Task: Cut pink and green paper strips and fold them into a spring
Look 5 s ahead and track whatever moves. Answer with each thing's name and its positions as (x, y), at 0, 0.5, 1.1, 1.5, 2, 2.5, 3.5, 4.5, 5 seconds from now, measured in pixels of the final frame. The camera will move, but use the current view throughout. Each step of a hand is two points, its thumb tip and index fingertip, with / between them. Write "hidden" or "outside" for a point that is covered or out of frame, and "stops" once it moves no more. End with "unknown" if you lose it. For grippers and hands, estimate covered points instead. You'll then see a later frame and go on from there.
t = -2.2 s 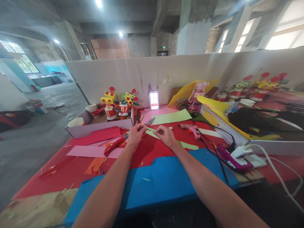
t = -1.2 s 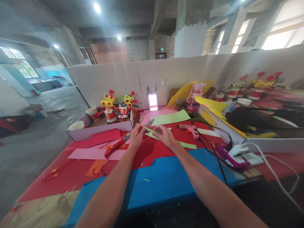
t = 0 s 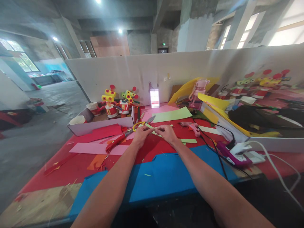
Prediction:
light green paper strip: (153, 129) (152, 129) (155, 128) (154, 128) (154, 129) (155, 129) (178, 135) stops
left hand: (155, 128)/(152, 132) (156, 129)/(153, 131) (150, 125)/(149, 126) (151, 127)/(150, 123) (151, 127)/(151, 128) (154, 129)/(154, 130) (154, 128)/(154, 128) stops

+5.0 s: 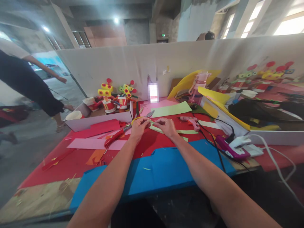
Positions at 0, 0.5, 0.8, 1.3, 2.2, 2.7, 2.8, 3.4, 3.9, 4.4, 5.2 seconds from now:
light green paper strip: (178, 131) (192, 143) (154, 124) (193, 144) (187, 138) (185, 137) (184, 135) stops
left hand: (151, 120)/(151, 121) (152, 121)/(153, 122) (152, 122)/(153, 119) (154, 127)/(155, 129) (154, 127)/(155, 129) (154, 125)/(154, 126) (153, 125)/(154, 126) (154, 123)/(152, 121) (152, 123)/(151, 122) (151, 124)/(153, 124) (154, 123)/(155, 124)
right hand: (153, 123)/(154, 125) (152, 124)/(152, 129) (153, 124)/(153, 128) (155, 129)/(153, 130) (153, 128)/(154, 131) (154, 126)/(153, 129) stops

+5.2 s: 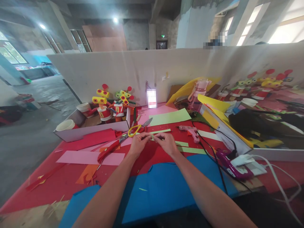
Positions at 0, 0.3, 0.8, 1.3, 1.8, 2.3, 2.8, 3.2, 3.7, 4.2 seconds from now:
light green paper strip: (182, 149) (181, 147) (182, 148) (182, 148) (182, 148) (181, 146) (179, 147) (178, 148) (153, 137) (153, 137)
left hand: (152, 137)/(153, 136) (153, 136)/(153, 137) (152, 136)/(151, 137) (152, 135)/(151, 137) (149, 134)/(149, 136) (152, 135)/(150, 138) (148, 133)/(146, 135) (154, 136)/(153, 137) (150, 133)/(148, 137) (151, 134)/(149, 137)

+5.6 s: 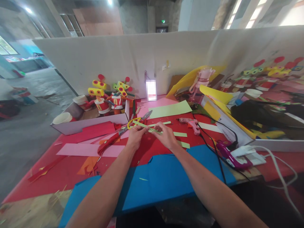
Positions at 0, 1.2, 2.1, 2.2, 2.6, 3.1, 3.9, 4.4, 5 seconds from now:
left hand: (150, 127)/(147, 132) (151, 127)/(149, 130) (137, 121)/(135, 122) (134, 120)/(132, 122) (156, 129)/(154, 131) (146, 124)/(145, 127) (146, 124)/(145, 125) (151, 126)/(149, 127) (153, 127)/(151, 132)

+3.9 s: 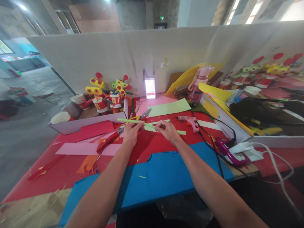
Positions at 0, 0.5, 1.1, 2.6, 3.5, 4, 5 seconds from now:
light green paper strip: (147, 125) (149, 126) (150, 126) (147, 126) (145, 126) (136, 121) (138, 123)
left hand: (144, 122)/(143, 124) (150, 124)/(148, 126) (151, 125)/(150, 130) (153, 128)/(151, 128) (153, 127)/(152, 129) (142, 121)/(142, 126) (147, 124)/(146, 128)
right hand: (153, 127)/(157, 130) (151, 131)/(152, 127) (152, 129)/(152, 130) (153, 128)/(151, 129) (154, 128)/(152, 130) (157, 122)/(158, 123) (152, 125)/(158, 129)

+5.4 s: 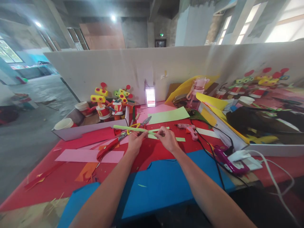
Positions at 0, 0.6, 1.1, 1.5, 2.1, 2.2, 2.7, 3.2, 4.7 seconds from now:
light green paper strip: (140, 130) (141, 129) (134, 128) (134, 128) (134, 128) (134, 128) (134, 128) (136, 127) (138, 128)
right hand: (153, 133)/(158, 136) (154, 134)/(153, 137) (153, 133)/(156, 133) (153, 134)/(156, 134) (155, 134)/(158, 136) (155, 133)/(158, 136) (155, 132)/(160, 135) (155, 138)/(154, 139) (151, 135)/(153, 139)

